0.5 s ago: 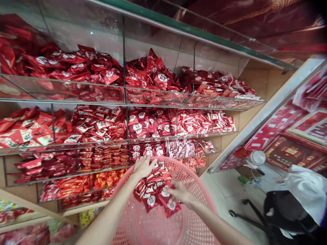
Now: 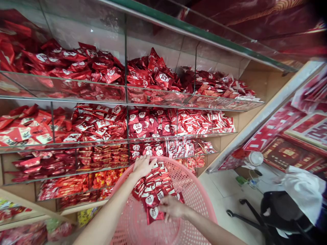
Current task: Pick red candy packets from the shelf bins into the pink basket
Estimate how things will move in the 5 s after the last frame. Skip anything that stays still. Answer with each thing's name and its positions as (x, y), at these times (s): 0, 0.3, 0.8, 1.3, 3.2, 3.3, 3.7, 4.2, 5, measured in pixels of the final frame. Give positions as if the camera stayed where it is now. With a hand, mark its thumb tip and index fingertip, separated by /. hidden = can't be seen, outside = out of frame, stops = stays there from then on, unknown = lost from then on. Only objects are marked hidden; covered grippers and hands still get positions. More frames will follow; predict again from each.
pink plastic basket: (161, 210) (163, 206) (164, 201) (164, 202) (161, 204) (162, 203) (163, 200) (162, 204) (163, 207)
red candy packet with white heart: hidden hidden hidden (164, 125) (137, 207) stops
red candy packet with white heart: hidden hidden hidden hidden hidden hidden (145, 126) (152, 124) (149, 204)
right hand: (155, 209)/(162, 210) (163, 192)/(166, 197) (165, 127)/(168, 125) (162, 129)/(166, 122) (134, 178)/(139, 172) (141, 150)/(143, 151) (142, 124)/(146, 131) (157, 120)/(160, 123) (144, 205)/(142, 204)

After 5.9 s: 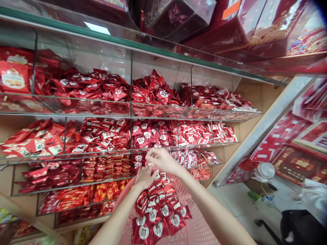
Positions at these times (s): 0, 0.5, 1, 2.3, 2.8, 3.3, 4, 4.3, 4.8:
pink plastic basket: (167, 218) (166, 215) (166, 217) (169, 225) (170, 223) (167, 221) (168, 214) (167, 216) (167, 223)
red candy packet with white heart: hidden (153, 138) (149, 139) (142, 218) (136, 223) (138, 219) stops
red candy packet with white heart: hidden hidden hidden hidden hidden hidden (163, 138) (163, 138) (159, 183)
right hand: (147, 158)/(146, 161) (150, 139)/(152, 139) (146, 145)/(145, 141) (144, 218)/(144, 217) (135, 233)/(135, 234) (151, 163)/(151, 165) (161, 137)/(162, 136) (166, 137)/(165, 136) (161, 180)/(160, 178)

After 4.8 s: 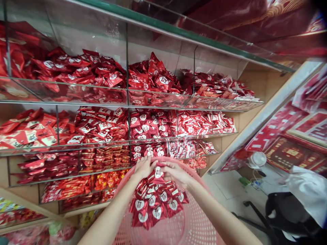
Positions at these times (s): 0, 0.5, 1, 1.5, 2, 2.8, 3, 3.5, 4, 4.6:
pink plastic basket: (166, 208) (166, 212) (165, 210) (165, 209) (167, 209) (163, 202) (162, 202) (167, 205) (174, 205) (159, 220)
red candy packet with white heart: (158, 173) (155, 200) (152, 202) stops
red candy packet with white heart: hidden hidden hidden hidden hidden hidden hidden (157, 130) (174, 148) (158, 165)
left hand: (156, 161)/(152, 158) (158, 161)/(152, 157) (157, 161)/(152, 158) (157, 161)/(152, 158) (158, 161)/(152, 157) (155, 162)/(151, 159) (156, 162)/(151, 159) (157, 162)/(152, 160) (160, 162)/(154, 161) (146, 167)/(146, 164)
right hand: (160, 170)/(159, 168) (155, 196)/(159, 193) (160, 193)/(162, 191) (147, 238)/(140, 223) (147, 232)/(145, 217) (149, 151)/(145, 151) (147, 136)/(145, 132) (156, 130)/(154, 131) (178, 146)/(175, 146) (169, 161)/(168, 162)

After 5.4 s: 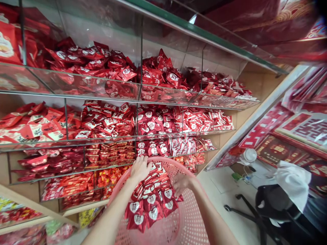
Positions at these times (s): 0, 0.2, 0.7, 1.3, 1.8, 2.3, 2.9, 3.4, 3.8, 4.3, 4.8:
pink plastic basket: (160, 208) (160, 205) (165, 199) (163, 201) (164, 205) (164, 203) (164, 200) (165, 198) (165, 200) (165, 205) (166, 208)
red candy packet with white heart: hidden hidden hidden (157, 121) (175, 175) (176, 181) (177, 188) stops
red candy packet with white heart: hidden hidden hidden hidden hidden hidden hidden (142, 123) (146, 123) (169, 154) (162, 183)

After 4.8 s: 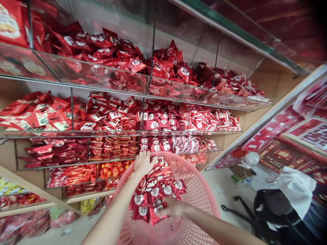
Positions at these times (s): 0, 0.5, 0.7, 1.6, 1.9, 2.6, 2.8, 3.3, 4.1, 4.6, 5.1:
pink plastic basket: (167, 204) (166, 203) (166, 203) (166, 196) (166, 196) (166, 202) (166, 202) (166, 200) (165, 198) (166, 198) (166, 201)
red candy packet with white heart: (164, 179) (156, 202) stops
red candy packet with white heart: hidden hidden hidden (148, 123) (158, 120) (166, 172) (168, 186) (164, 184) stops
red candy packet with white heart: hidden hidden hidden hidden hidden hidden hidden hidden (157, 122) (171, 119) (166, 159)

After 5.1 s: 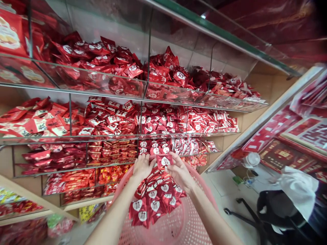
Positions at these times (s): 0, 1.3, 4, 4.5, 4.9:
red candy packet with white heart: (165, 162) (141, 218) stops
right hand: (169, 166)/(170, 152) (143, 231)/(142, 211) (188, 190)/(181, 185) (180, 186)/(176, 181) (177, 198)/(175, 181)

